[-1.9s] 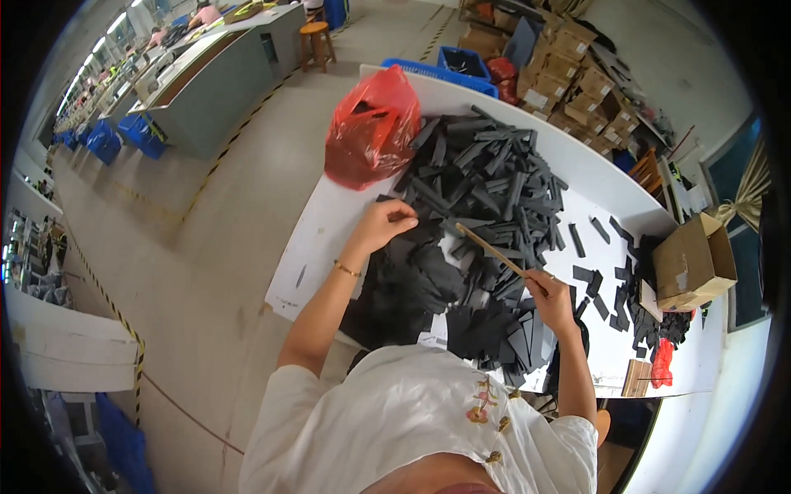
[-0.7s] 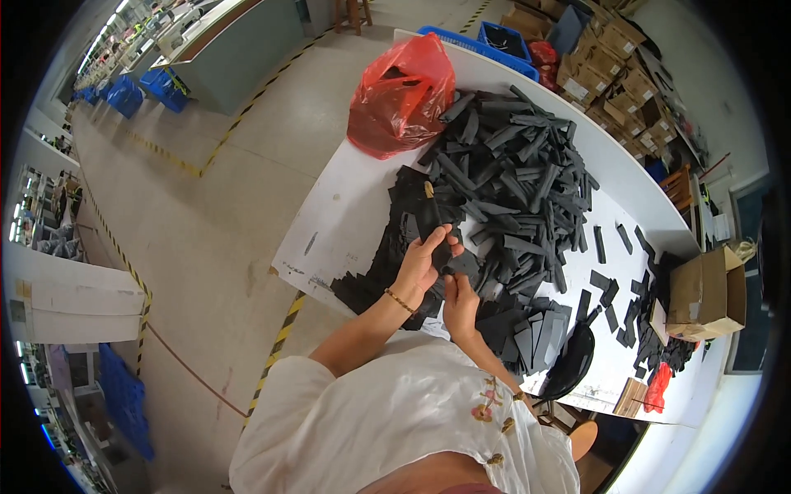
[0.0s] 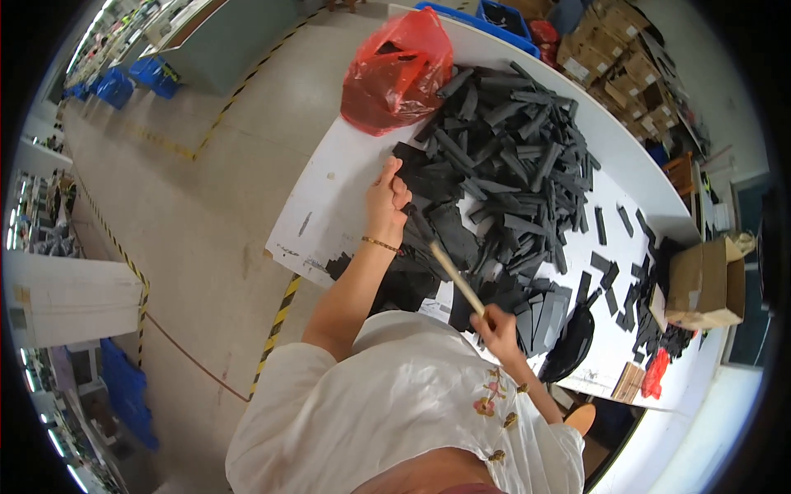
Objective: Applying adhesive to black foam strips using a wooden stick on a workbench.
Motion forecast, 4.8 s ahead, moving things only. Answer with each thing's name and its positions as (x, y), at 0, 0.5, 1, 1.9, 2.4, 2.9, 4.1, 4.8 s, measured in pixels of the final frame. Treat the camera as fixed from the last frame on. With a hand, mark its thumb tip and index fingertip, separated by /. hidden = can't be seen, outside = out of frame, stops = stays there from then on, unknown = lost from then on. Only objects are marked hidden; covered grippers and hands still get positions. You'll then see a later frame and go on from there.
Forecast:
wooden stick: (460, 283) (504, 192) (582, 137) (481, 167) (523, 197) (542, 272) (608, 256) (542, 254)
black foam strip: (413, 215) (466, 239) (513, 175) hidden hidden hidden hidden hidden
black foam strip: hidden hidden hidden hidden hidden (459, 244) (477, 244) (478, 223)
left hand: (395, 161)/(403, 165) (470, 236)/(470, 234) (447, 232)/(449, 239) (428, 152)/(439, 162) (453, 258)/(460, 253) (444, 252)/(443, 249) (469, 243)/(469, 237) (473, 226)/(470, 217)
right hand: (471, 314)/(475, 316) (480, 226)/(478, 228) (549, 161)/(541, 166) (489, 212)/(491, 214) (533, 230)/(529, 233) (549, 305)/(549, 301) (605, 277)/(605, 275) (576, 285)/(577, 276)

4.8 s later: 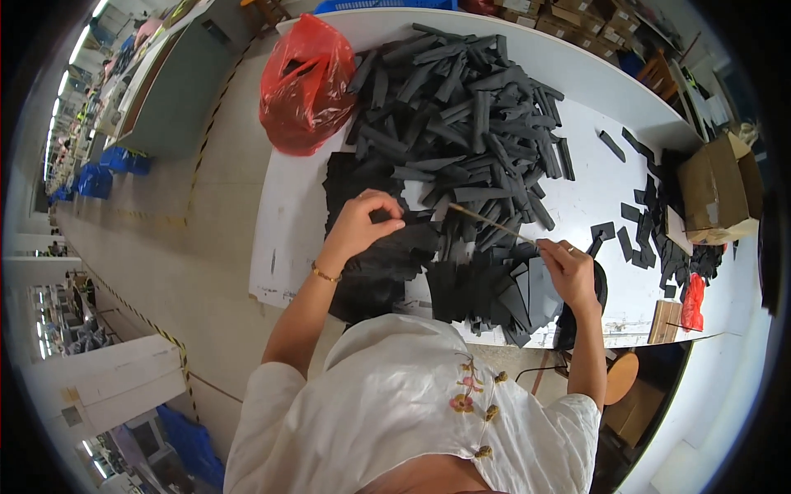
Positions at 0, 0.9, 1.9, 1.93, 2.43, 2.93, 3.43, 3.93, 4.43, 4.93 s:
wooden stick: (498, 226) (375, 227) (436, 207) (433, 198) (466, 131) (440, 121) (516, 118) (473, 230) (454, 246) (380, 213)
black foam strip: (403, 219) (368, 229) (388, 236) (390, 233) (420, 227) (409, 194) (450, 157) hidden hidden hidden
black foam strip: hidden hidden hidden hidden hidden hidden hidden hidden (406, 216) (377, 215)
left hand: (398, 224)/(392, 215) (355, 224)/(361, 211) (348, 191)/(356, 198) (352, 193)/(360, 199) (408, 231)/(414, 250) (377, 204)/(380, 202) (359, 192)/(360, 192) (407, 225)/(406, 224) (410, 221)/(408, 219) (383, 215)/(395, 217)
right hand: (550, 250)/(548, 240) (411, 262)/(415, 265) (415, 256)/(421, 254) (407, 246)/(413, 242) (431, 191)/(432, 197) (424, 179)/(421, 187) (479, 148)/(492, 145) (498, 260)/(501, 252) (467, 256)/(467, 245) (402, 250)/(404, 250)

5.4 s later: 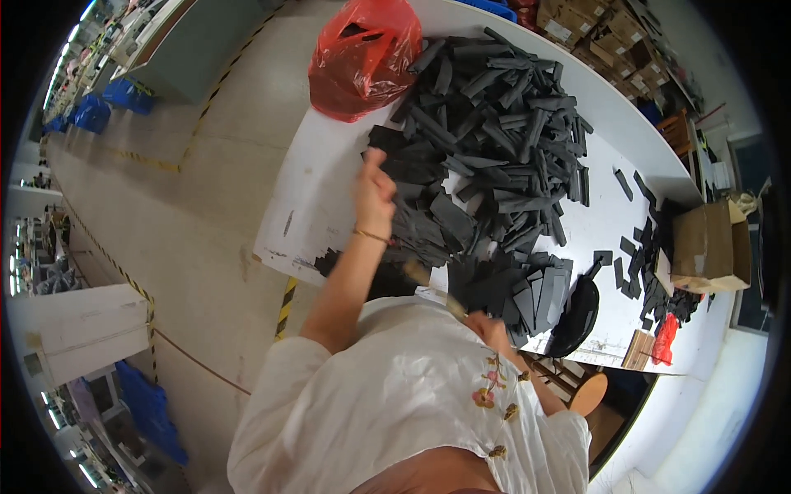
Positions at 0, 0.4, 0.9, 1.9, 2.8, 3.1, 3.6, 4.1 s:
wooden stick: (445, 299) (470, 193) (528, 143) (516, 242) (514, 246) (511, 245) (434, 211) (440, 244)
black foam strip: (400, 206) (444, 214) (483, 202) hidden hidden hidden hidden hidden
black foam strip: hidden hidden hidden (470, 208) (461, 209) (460, 213) (434, 211) (414, 196)
left hand: (375, 151)/(382, 161) (411, 163)/(421, 169) (465, 217)/(460, 239) (462, 229)/(461, 227) (459, 206)/(463, 201) (463, 211)/(468, 206) (437, 190)/(443, 184) (415, 159)/(421, 169)
right hand: (471, 316)/(471, 315) (453, 229)/(460, 227) (503, 183)/(503, 189) (536, 272)/(534, 270) (546, 272)/(547, 266) (543, 267)/(544, 260) (457, 248)/(459, 234) (453, 280)/(456, 281)

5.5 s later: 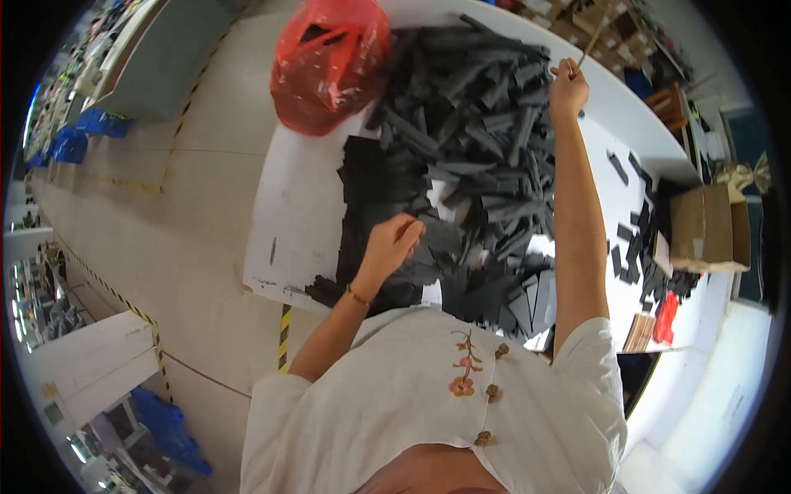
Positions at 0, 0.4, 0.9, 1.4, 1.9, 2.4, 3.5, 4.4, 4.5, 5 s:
wooden stick: (593, 37) (515, 210) (494, 261) (497, 255) (493, 257) (449, 241) (455, 237) (585, 54) (579, 50) (513, 219)
black foam strip: hidden (459, 212) (445, 234) (446, 235) (442, 236) (449, 245) (407, 233) (516, 100) (533, 96) hidden
left hand: (417, 228)/(420, 242) (457, 239)/(458, 236) (442, 229)/(439, 228) (439, 227)/(436, 225) (434, 227)/(432, 223) (469, 254)/(465, 227) (371, 176)/(377, 179) (432, 221)/(432, 240) (435, 227)/(433, 237) (447, 247)/(446, 245)
right hand: (561, 67)/(559, 73) (522, 246)/(524, 245) (525, 281)/(525, 274) (534, 275)/(533, 267) (533, 277)/(531, 269) (470, 270)/(467, 255) (444, 274)/(453, 262) (549, 86)/(549, 94) (564, 70)/(560, 78) (535, 254)/(534, 251)

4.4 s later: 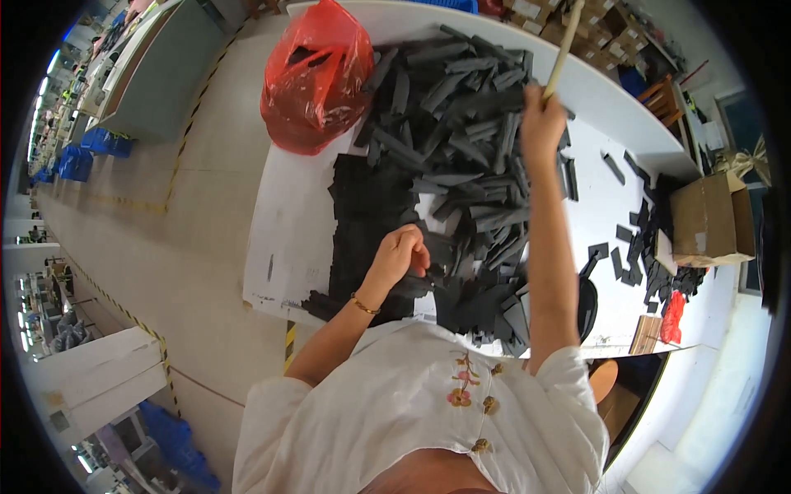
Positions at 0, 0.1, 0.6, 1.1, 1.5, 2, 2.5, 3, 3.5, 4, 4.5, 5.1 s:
wooden stick: (564, 49) (558, 46) (505, 225) (491, 270) (410, 248) (418, 286) (476, 244) (449, 238) (606, 92) (514, 196) (491, 255) (475, 258)
black foam strip: (497, 105) (516, 99) hidden hidden hidden hidden hidden hidden hidden hidden hidden hidden
black foam strip: hidden hidden (443, 247) (442, 251) (411, 252) (372, 243) (418, 265) (448, 271) (527, 116) hidden hidden hidden
black foam strip: hidden hidden hidden hidden hidden hidden hidden hidden hidden (448, 223) (439, 237) (431, 248)
left hand: (418, 232)/(418, 251) (422, 238)/(421, 248) (440, 257)/(440, 255) (444, 251)/(445, 242) (407, 242)/(409, 219) (362, 206)/(371, 209) (393, 221)/(397, 232) (455, 266)/(458, 273) (448, 250)/(445, 267) (449, 233)/(445, 231) (442, 228)/(441, 224) (439, 236)/(438, 232)
right hand: (529, 87)/(531, 95) (544, 69)/(543, 78) (528, 261)/(528, 257) (523, 285)/(522, 277) (440, 281)/(434, 268) (447, 324)/(451, 324) (432, 272)/(436, 262) (455, 262)/(450, 257) (554, 103)/(544, 107) (540, 233)/(538, 229) (530, 274)/(527, 264) (518, 276)/(515, 268)

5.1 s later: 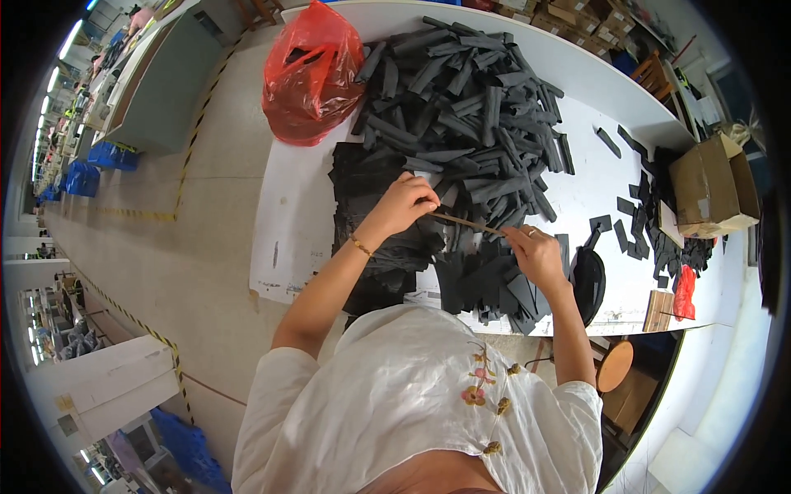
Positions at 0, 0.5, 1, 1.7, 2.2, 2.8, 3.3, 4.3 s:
wooden stick: (471, 225) (486, 227) (421, 204) (420, 251) (474, 215) (472, 122) (543, 13) (499, 233)
black foam strip: (426, 217) (428, 212) (421, 207) (386, 211) (411, 227) (439, 189) (471, 51) hidden
left hand: (433, 205)/(432, 201) (424, 202)/(423, 199) (410, 198)/(396, 181) (379, 177)/(388, 182) (374, 169)/(383, 172) (436, 199)/(436, 219) (386, 192)/(392, 210) (446, 202)/(443, 201)
right hand: (515, 240)/(511, 231) (533, 244)/(529, 235) (450, 241)/(446, 227) (442, 279)/(442, 278) (438, 246)/(441, 240) (454, 166)/(451, 168) (507, 34)/(501, 39) (527, 259)/(528, 253)

